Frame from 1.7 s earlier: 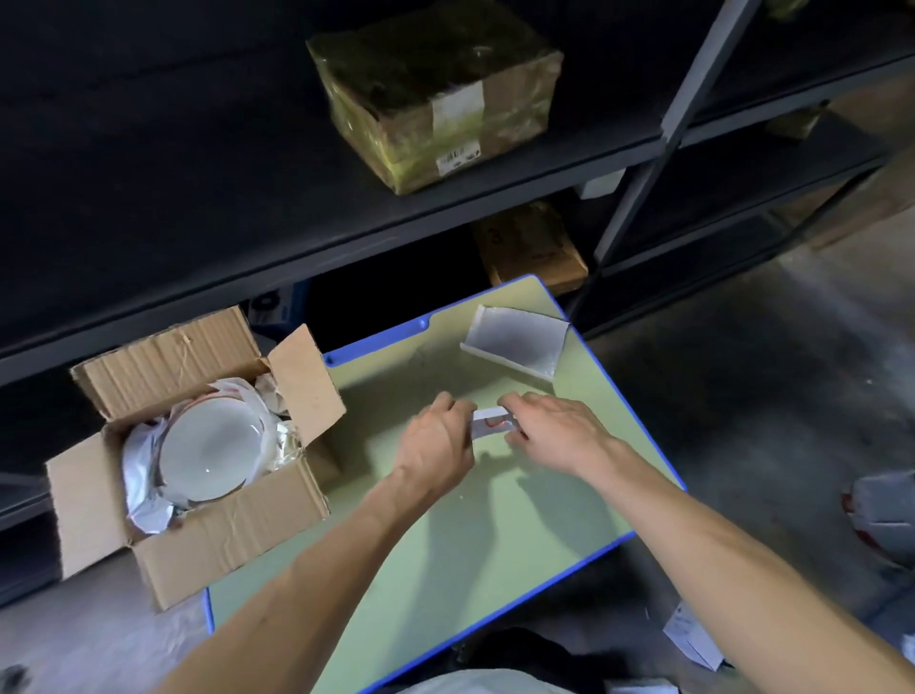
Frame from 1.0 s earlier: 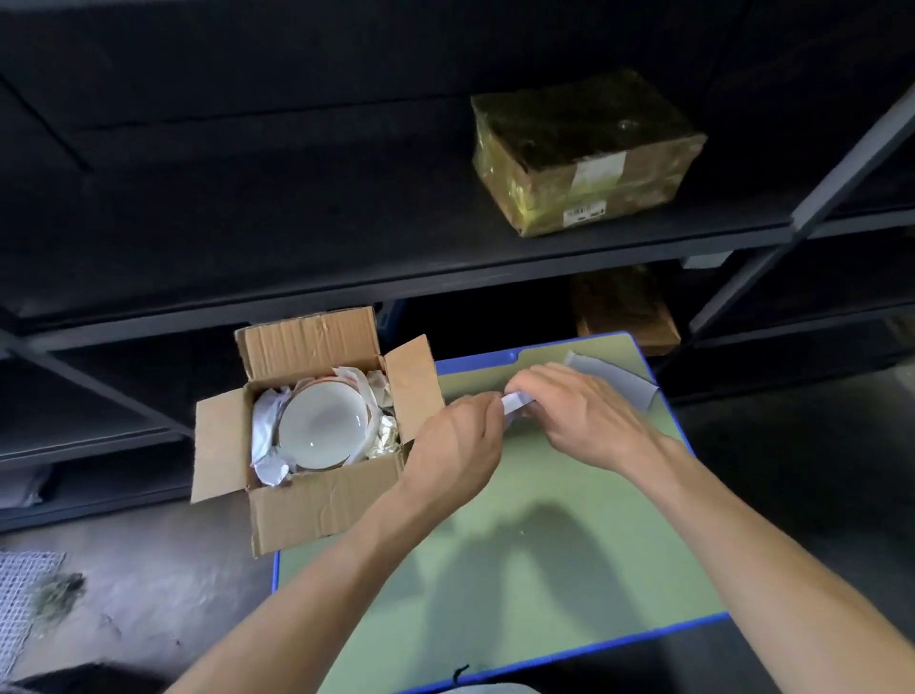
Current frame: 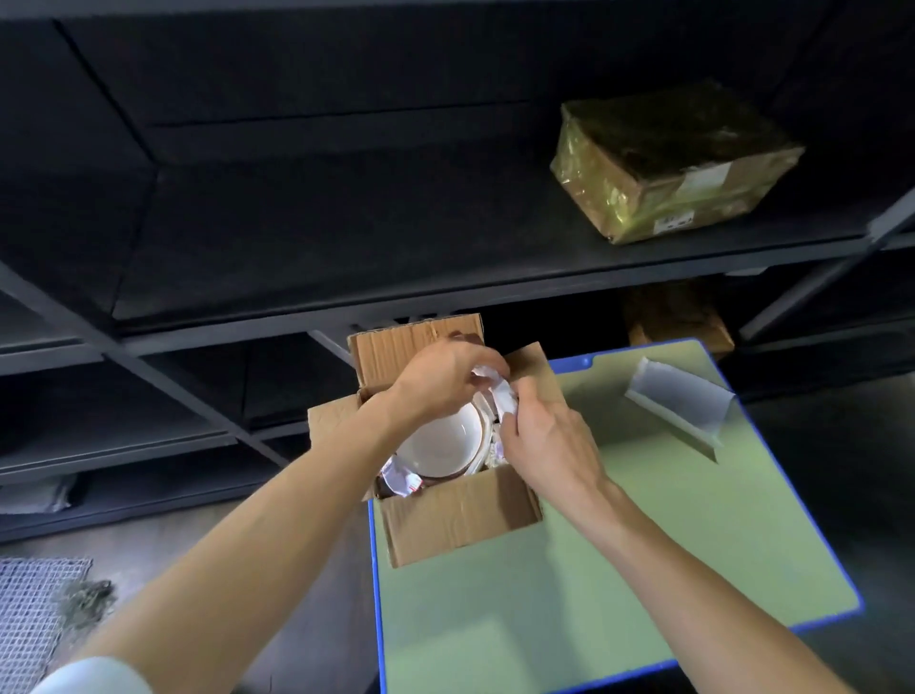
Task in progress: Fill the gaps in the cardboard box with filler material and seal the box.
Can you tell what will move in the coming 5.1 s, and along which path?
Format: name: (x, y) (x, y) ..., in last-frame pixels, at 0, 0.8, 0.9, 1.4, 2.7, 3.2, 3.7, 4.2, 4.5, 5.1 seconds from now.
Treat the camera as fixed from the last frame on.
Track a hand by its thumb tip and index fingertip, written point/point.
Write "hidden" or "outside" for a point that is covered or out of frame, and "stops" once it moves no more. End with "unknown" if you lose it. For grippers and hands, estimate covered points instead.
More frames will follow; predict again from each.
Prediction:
crumpled white filler with red print: (500, 396) (491, 414) (490, 414) (492, 411) (497, 432) (496, 428) (495, 427) (495, 429) (493, 424) (494, 419)
left hand: (486, 379)/(507, 371) (481, 389)/(492, 390) (482, 389)/(492, 390) (485, 393)/(492, 392) (505, 430)/(492, 399) (497, 447)/(489, 402) (503, 448)/(490, 400) (502, 453)/(493, 400) (502, 446)/(497, 398) (625, 402)/(621, 384)
right hand: (515, 409)/(520, 396) (515, 431)/(513, 423) (510, 445)/(512, 440) (514, 446)/(515, 434) (511, 467)/(501, 468) (501, 479)/(488, 471) (517, 472)/(514, 474) (520, 467)/(521, 473) (524, 434)/(519, 440) (644, 420)/(630, 400)

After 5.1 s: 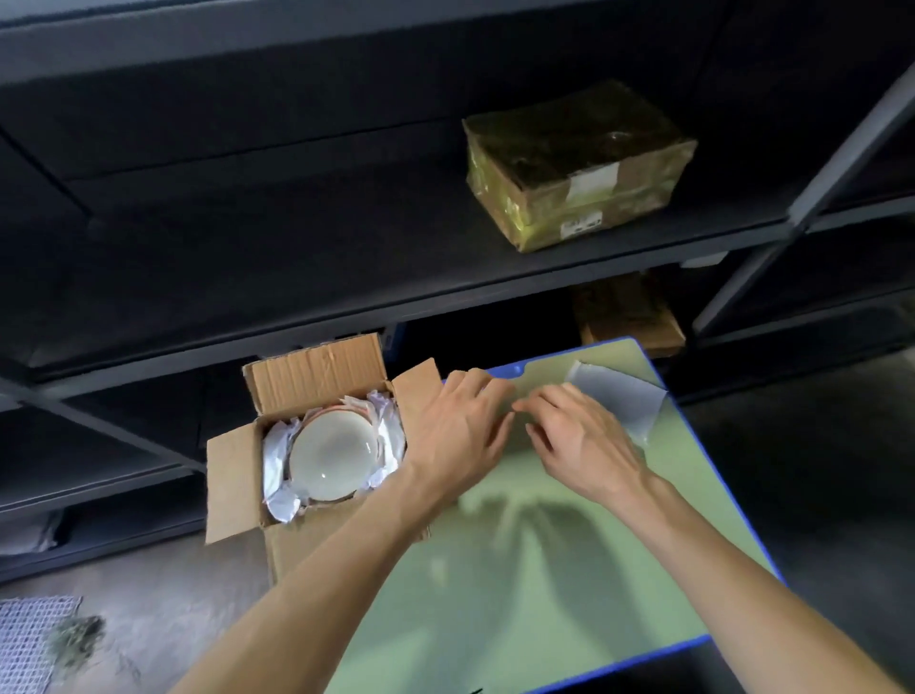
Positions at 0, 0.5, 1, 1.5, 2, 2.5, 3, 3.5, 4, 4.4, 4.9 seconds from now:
square white padded sheet: (620, 398) (620, 398) (601, 414) (603, 424) (549, 395) (430, 423) (360, 449) (373, 450) (362, 446) (359, 453) (367, 453)
left hand: (504, 413)/(503, 394) (569, 432)/(577, 391) (562, 436)/(573, 429) (584, 434)/(580, 415) (528, 416)/(526, 418) (375, 427)/(373, 434) (264, 461)/(270, 457) (288, 496)/(279, 479) (285, 492)/(273, 467) (266, 484)/(274, 483) (324, 483)/(304, 434)
right hand: (531, 428)/(519, 409) (656, 451)/(648, 423) (647, 460)/(637, 450) (634, 414)/(631, 404) (566, 365)/(562, 360) (444, 400)/(445, 371) (378, 383)/(356, 383) (382, 382)/(361, 383) (380, 384)/(362, 382) (374, 390)/(360, 380) (375, 403)/(369, 395)

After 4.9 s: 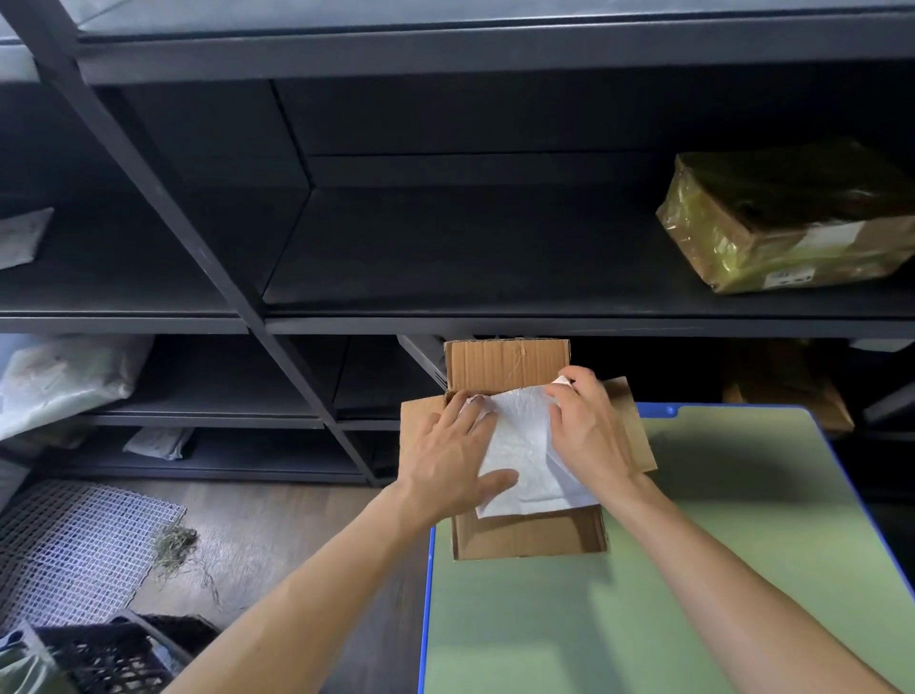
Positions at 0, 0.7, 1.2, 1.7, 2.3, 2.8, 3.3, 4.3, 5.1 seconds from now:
square white padded sheet: (526, 452) (505, 436) (509, 437) (507, 438) (514, 438) (507, 442) (512, 440) (513, 445) (492, 443)
left hand: (513, 468)/(491, 418) (504, 477)/(495, 401) (476, 478)/(496, 398) (469, 471)/(481, 405) (462, 456)/(475, 407) (443, 444)/(486, 410) (474, 477)/(475, 405) (467, 455)/(468, 409) (471, 448)/(468, 401)
right hand: (560, 406)/(552, 397) (507, 460)/(528, 399) (541, 472)/(527, 398) (554, 462)/(530, 396) (556, 460)/(535, 383) (572, 458)/(542, 387) (570, 467)/(554, 394) (579, 456)/(577, 400) (477, 471)/(479, 404)

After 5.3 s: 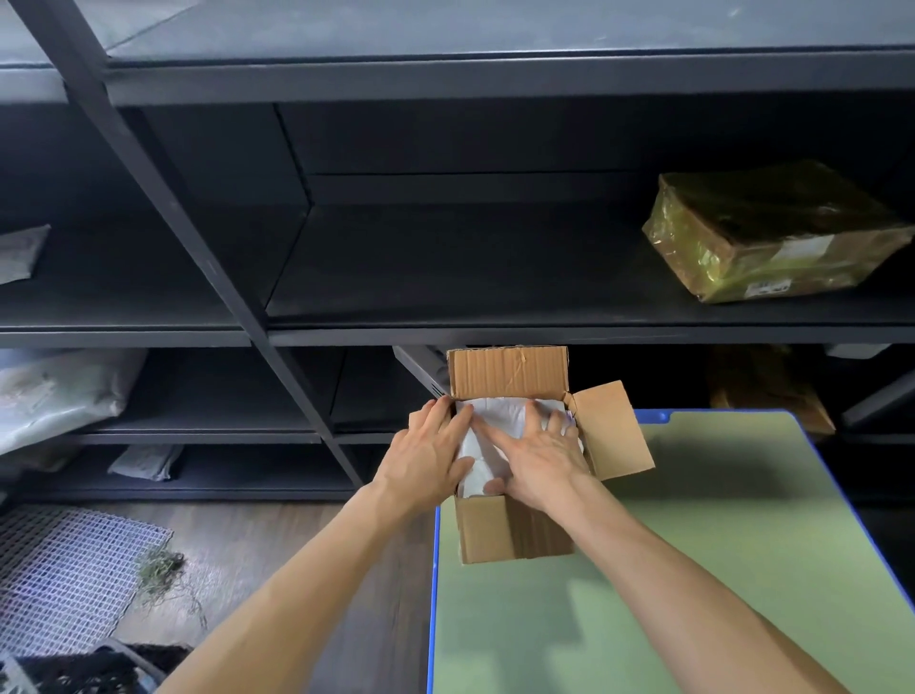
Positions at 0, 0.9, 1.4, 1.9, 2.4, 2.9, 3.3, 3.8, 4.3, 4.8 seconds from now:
small brown cardboard box: (518, 455) (516, 455) (526, 455) (524, 453) (523, 453) (522, 453) (528, 459) (525, 475) (529, 468) (526, 461)
square white padded sheet: (497, 439) (490, 448) (554, 445) (554, 445) (554, 445) (554, 445) (554, 445) (554, 445) (554, 445) hidden
left hand: (470, 454)/(470, 404) (464, 451)/(459, 389) (510, 439)/(513, 386) (521, 447)/(498, 403) (528, 456)/(502, 419) (561, 450)/(521, 404) (553, 459)/(506, 412) (563, 548)/(512, 464) (547, 508)/(522, 455) (523, 451)/(507, 427)
right hand: (482, 481)/(475, 407) (506, 456)/(502, 406) (595, 441)/(593, 408) (540, 438)/(533, 399) (555, 455)/(531, 428) (547, 396)/(538, 350) (556, 386)/(544, 366) (553, 468)/(547, 434) (537, 489)/(551, 448) (554, 446)/(544, 419)

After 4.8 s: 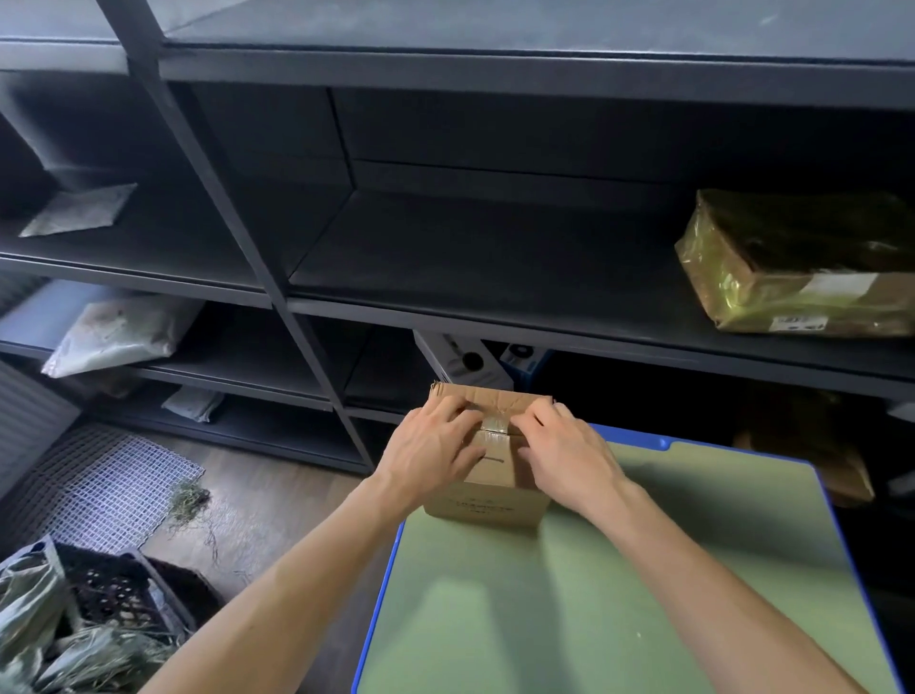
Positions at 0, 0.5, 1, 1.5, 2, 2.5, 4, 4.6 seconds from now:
small brown cardboard box: (489, 455) (488, 450) (482, 451) (480, 450) (476, 444) (439, 437) (474, 452) (462, 464)
left hand: (485, 444)/(478, 420) (479, 453)/(472, 412) (478, 490)/(472, 416) (472, 494)/(485, 384) (477, 485)/(482, 386) (430, 482)/(424, 383) (478, 495)/(471, 399) (462, 484)/(461, 409)
right hand: (518, 445)/(515, 418) (515, 453)/(520, 422) (485, 493)/(519, 419) (483, 498)/(512, 399) (486, 490)/(490, 394) (458, 471)/(436, 390) (468, 497)/(502, 398) (471, 487)/(504, 407)

